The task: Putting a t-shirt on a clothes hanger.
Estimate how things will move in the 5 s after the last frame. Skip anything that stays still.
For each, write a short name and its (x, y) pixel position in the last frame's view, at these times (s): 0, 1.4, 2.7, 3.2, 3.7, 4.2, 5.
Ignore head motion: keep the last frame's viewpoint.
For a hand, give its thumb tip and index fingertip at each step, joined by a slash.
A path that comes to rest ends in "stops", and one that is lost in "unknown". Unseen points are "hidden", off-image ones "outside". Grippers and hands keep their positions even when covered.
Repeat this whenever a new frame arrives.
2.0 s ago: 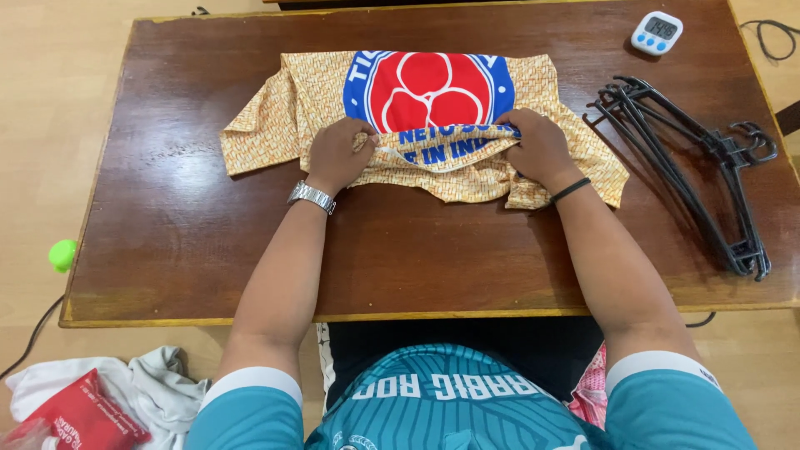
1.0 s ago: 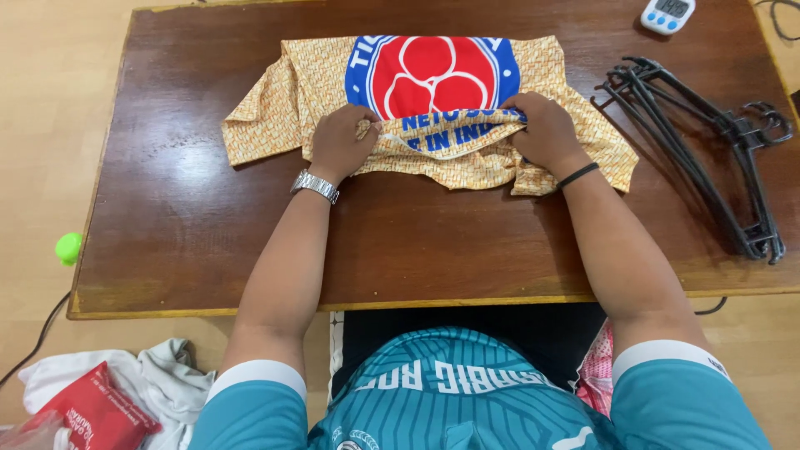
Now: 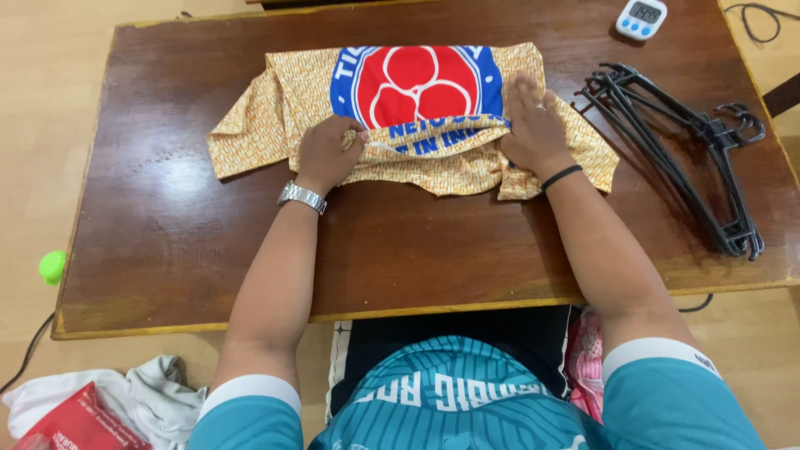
tan printed t-shirt with red and blue logo: (412, 120) (412, 120) (413, 166) (422, 215) (345, 83) (430, 176) (432, 160)
left hand: (363, 135)/(363, 135) (362, 137)/(362, 136) (94, 243)/(89, 241) (264, 146)/(281, 143) (86, 229)/(89, 220) (288, 308)/(299, 304) (336, 149)/(321, 124)
right hand: (519, 134)/(515, 73) (515, 136)/(508, 75) (701, 120)/(658, 94) (606, 114)/(617, 105) (704, 146)/(661, 133) (595, 266)/(575, 266) (522, 120)/(527, 102)

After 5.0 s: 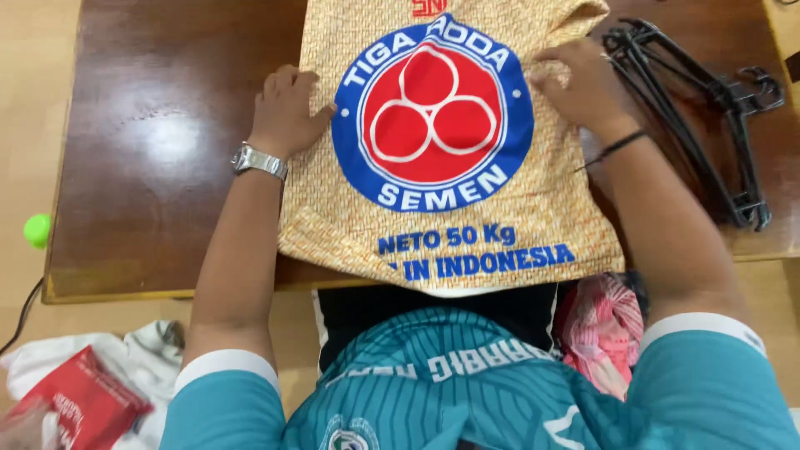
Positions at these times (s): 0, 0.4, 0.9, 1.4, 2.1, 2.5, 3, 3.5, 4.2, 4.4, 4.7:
tan printed t-shirt with red and blue logo: (435, 131) (433, 141) (432, 132) (432, 131) (432, 133) (432, 130) (433, 131) (428, 148) (442, 207) (441, 202) (443, 200)
left hand: (333, 117)/(318, 90) (333, 105)/(313, 76) (333, 108)/(296, 69) (331, 109)/(298, 76) (330, 114)/(297, 78) (327, 112)/(293, 76) (303, 99)/(307, 103) (240, 149)/(244, 128) (365, 119)/(352, 80) stops
right hand: (531, 90)/(538, 70) (501, 92)/(508, 59) (501, 92)/(508, 62) (505, 97)/(512, 67) (505, 98)/(513, 69) (506, 100)/(513, 70) (554, 90)/(566, 108) (616, 126)/(607, 120) unknown

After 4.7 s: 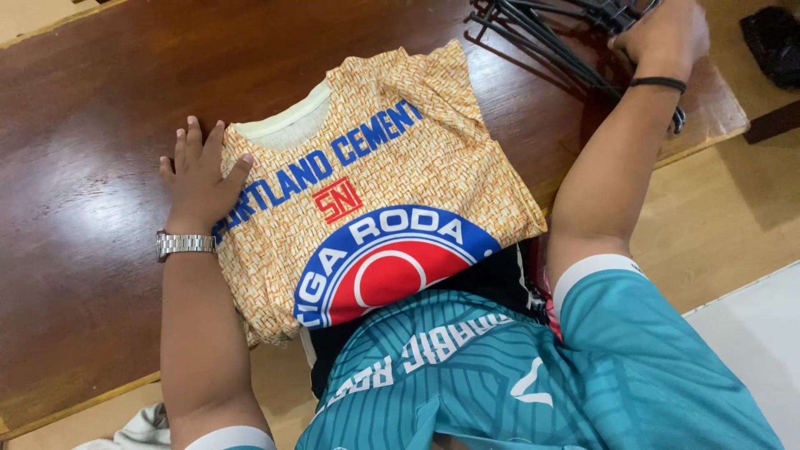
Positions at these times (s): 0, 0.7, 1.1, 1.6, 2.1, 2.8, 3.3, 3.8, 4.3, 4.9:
black plastic clothes hanger: (598, 27) (412, 48) (362, 185) (362, 185) (362, 185) (362, 185) (363, 188) (351, 143) (344, 70) (352, 144)
left hand: (248, 156)/(222, 122) (237, 160)/(216, 132) (185, 174)/(172, 166) (218, 192)/(210, 187) (134, 179)/(113, 164) (259, 188)/(230, 150) (202, 189)/(162, 165) stops
right hand: (609, 43)/(643, 20) (433, 46)/(443, 45) (416, 68)/(414, 59) (421, 81)/(424, 73) (512, 10)/(519, 8) (391, 114)/(374, 82) (400, 138)/(401, 120) (399, 101)/(411, 93) (429, 38)/(438, 42) (399, 107)/(403, 108)

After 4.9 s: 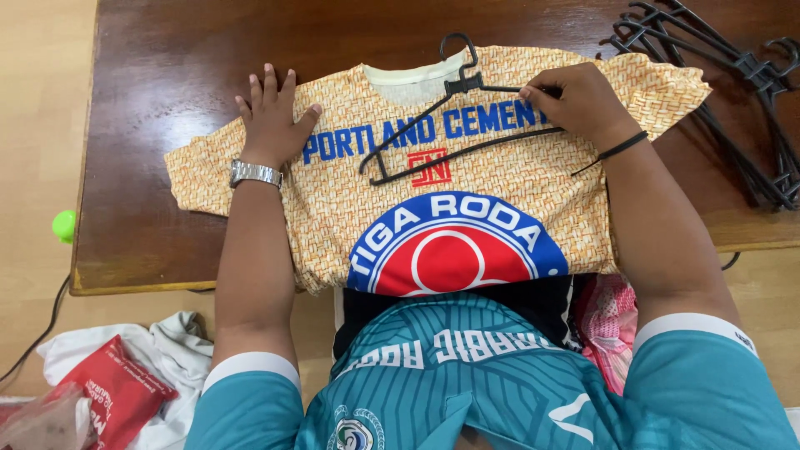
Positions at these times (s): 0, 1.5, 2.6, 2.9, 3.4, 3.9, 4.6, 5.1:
black plastic clothes hanger: (469, 110) (476, 73) (513, 8) (510, 11) (496, 32) (496, 35) (490, 43) (462, 59)
left hand: (318, 104)/(291, 71) (376, 90)/(374, 83) (340, 59)/(359, 66) (363, 87)/(370, 83) (367, 95)/(378, 79) (372, 101)/(375, 82) (372, 95)/(375, 99) (378, 98)/(366, 64)
right hand: (523, 93)/(525, 96) (540, 66)/(547, 72) (615, 27)/(608, 42) (612, 25)/(610, 40) (594, 35)/(597, 61) (595, 36)/(597, 50) (592, 40)/(595, 54) (548, 73)/(563, 37)

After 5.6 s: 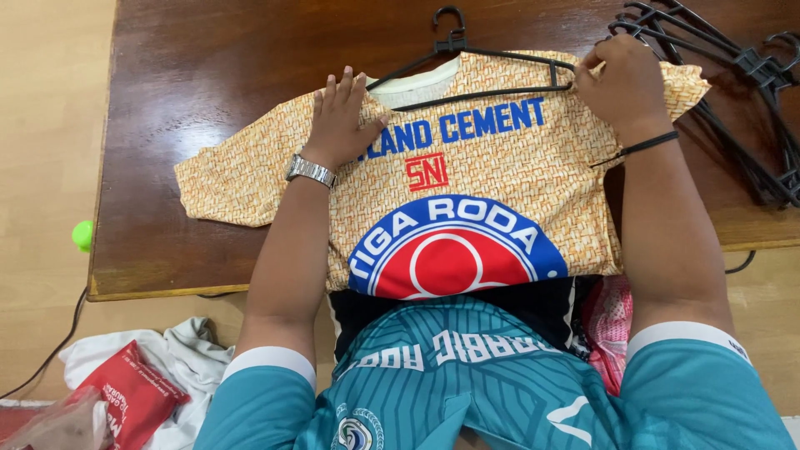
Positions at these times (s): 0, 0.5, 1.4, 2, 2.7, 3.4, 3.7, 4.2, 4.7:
black plastic clothes hanger: (454, 66) (454, 66) (447, 63) (442, 64) (432, 64) stops
right hand: (582, 64)/(591, 70) (594, 68)/(600, 74) (567, 79)/(574, 81) (568, 72)/(571, 78) (578, 70)/(578, 76) (571, 69)/(577, 70) (559, 74)/(560, 77) (577, 68)/(579, 64) (557, 81)/(560, 70)

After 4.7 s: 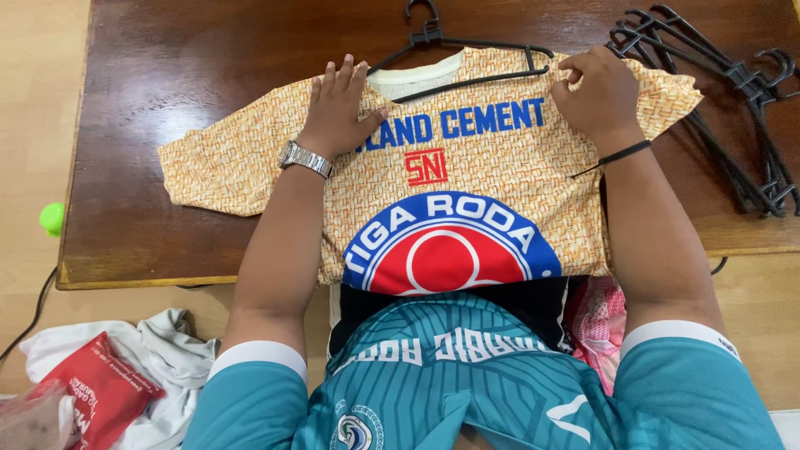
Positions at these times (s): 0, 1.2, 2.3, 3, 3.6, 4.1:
right hand: (558, 82)/(562, 71) (554, 82)/(550, 72) (556, 83)/(549, 73) (553, 84)/(547, 72) (553, 84)/(547, 72) (546, 89)/(546, 85)

